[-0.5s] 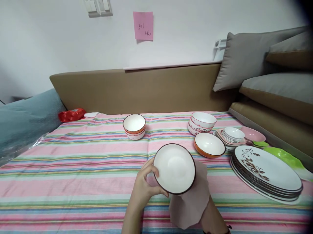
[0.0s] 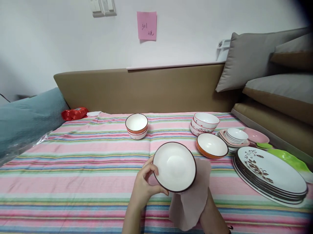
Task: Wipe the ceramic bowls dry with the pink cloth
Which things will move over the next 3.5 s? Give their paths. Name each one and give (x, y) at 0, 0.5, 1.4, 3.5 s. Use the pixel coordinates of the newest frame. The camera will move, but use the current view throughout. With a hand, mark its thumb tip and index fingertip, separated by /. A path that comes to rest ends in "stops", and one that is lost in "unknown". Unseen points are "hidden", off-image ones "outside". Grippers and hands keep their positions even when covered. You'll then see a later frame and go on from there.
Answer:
red ceramic bowl with white interior: (175, 167) (172, 163) (181, 171) (207, 206)
pink cloth: hidden (184, 189) (187, 194) (211, 230)
left hand: (170, 195)/(156, 177) (171, 185)/(159, 177) (174, 193)/(158, 157) unknown

